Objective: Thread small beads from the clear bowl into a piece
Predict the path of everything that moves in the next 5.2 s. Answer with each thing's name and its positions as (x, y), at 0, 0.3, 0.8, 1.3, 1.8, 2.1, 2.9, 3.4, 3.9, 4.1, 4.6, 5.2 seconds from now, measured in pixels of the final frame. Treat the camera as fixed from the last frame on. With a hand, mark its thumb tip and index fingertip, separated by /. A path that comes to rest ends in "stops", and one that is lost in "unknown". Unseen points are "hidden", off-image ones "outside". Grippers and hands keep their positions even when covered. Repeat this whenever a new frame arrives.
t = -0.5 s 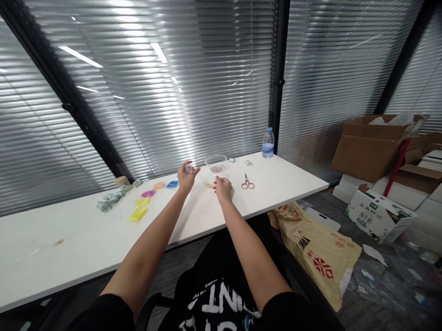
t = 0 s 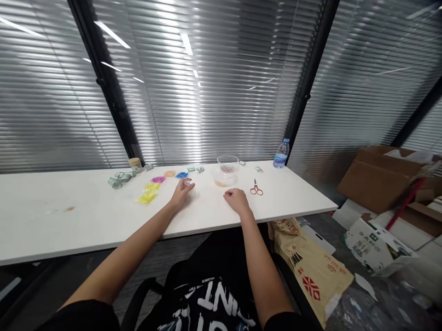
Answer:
small clear plastic bag: (188, 182) (188, 182) (192, 183) (194, 186) (195, 186) (196, 186) (196, 186) stops
left hand: (192, 181)/(192, 180) (194, 181)/(194, 180) (196, 183)/(196, 183) (199, 185)/(199, 182) (201, 185)/(200, 182) (201, 186)/(200, 183) (201, 186)/(201, 184) (194, 181)/(193, 180) (195, 182)/(194, 181) (195, 182)/(194, 181) (195, 182)/(194, 181) (198, 184)/(197, 182)
right hand: (224, 193)/(226, 193) (222, 194)/(224, 194) (223, 195)/(224, 194) (199, 174)/(201, 174) (192, 178)/(195, 179) (190, 180)/(194, 180) (190, 181)/(193, 180) (207, 190)/(210, 186) (207, 195)/(210, 190) (207, 196)/(210, 191) (204, 192)/(207, 188) (186, 179)/(190, 179)

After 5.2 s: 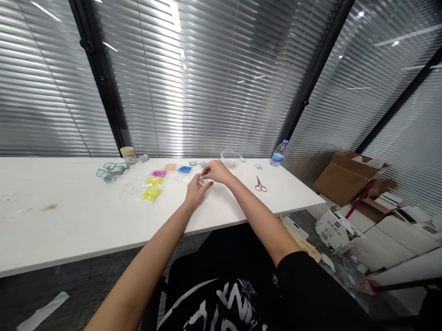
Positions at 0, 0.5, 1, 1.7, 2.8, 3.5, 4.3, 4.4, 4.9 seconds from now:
right hand: (198, 175)/(201, 174) (200, 173)/(202, 172) (219, 188)/(220, 186) (215, 191)/(216, 188) (204, 177)/(206, 176) (219, 204)/(220, 202) (211, 177)/(211, 175) (217, 181)/(217, 179) (227, 198)/(228, 197)

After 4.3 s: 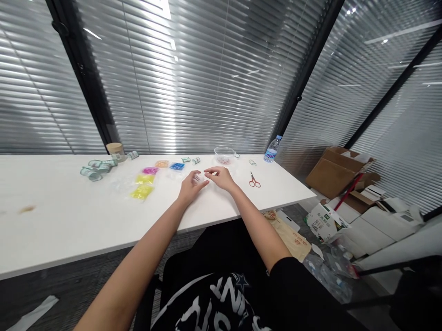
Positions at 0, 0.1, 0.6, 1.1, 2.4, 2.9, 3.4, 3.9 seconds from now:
right hand: (204, 174)/(205, 172) (210, 178)/(211, 176) (220, 195)/(221, 194) (199, 173)/(200, 172) (201, 172)/(202, 171) (222, 183)/(224, 182) (203, 173)/(204, 172) (212, 193)/(217, 179)

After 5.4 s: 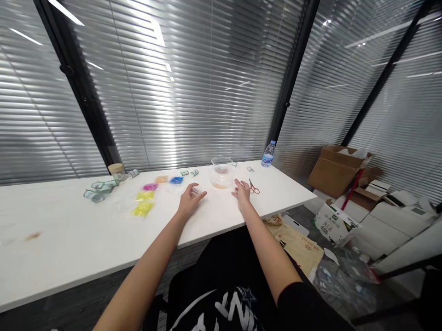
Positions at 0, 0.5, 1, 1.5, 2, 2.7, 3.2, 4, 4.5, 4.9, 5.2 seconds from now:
clear plastic bowl: (222, 178) (218, 180) (212, 170) (202, 169) (200, 170) (197, 171) stops
right hand: (232, 181)/(234, 181) (221, 172)/(224, 170) (216, 165)/(219, 162) (206, 168)/(212, 157) (202, 169)/(208, 157) (198, 171)/(204, 157) (198, 171)/(204, 157) (197, 172)/(201, 157) stops

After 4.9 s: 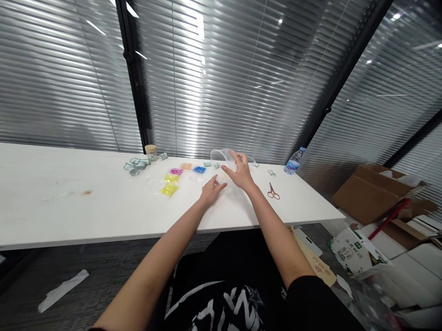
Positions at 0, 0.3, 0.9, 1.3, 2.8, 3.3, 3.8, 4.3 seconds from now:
clear plastic bowl: (223, 165) (223, 165) (223, 164) (222, 164) (232, 180) (238, 180) stops
right hand: (223, 166)/(229, 152) (223, 166)/(229, 152) (222, 167)/(227, 153) (221, 168)/(226, 153) (244, 173)/(245, 172) (223, 184)/(224, 181) stops

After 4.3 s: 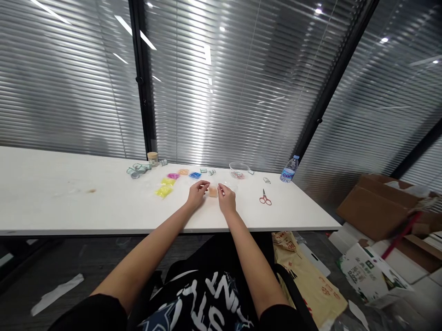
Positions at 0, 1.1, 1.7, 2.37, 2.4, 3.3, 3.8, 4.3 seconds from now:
left hand: (210, 183)/(209, 183) (210, 185)/(209, 183) (212, 187)/(210, 184) (213, 188)/(212, 184) (213, 189)/(212, 184) (216, 191)/(214, 186) (214, 189)/(212, 185) (212, 186)/(211, 182)

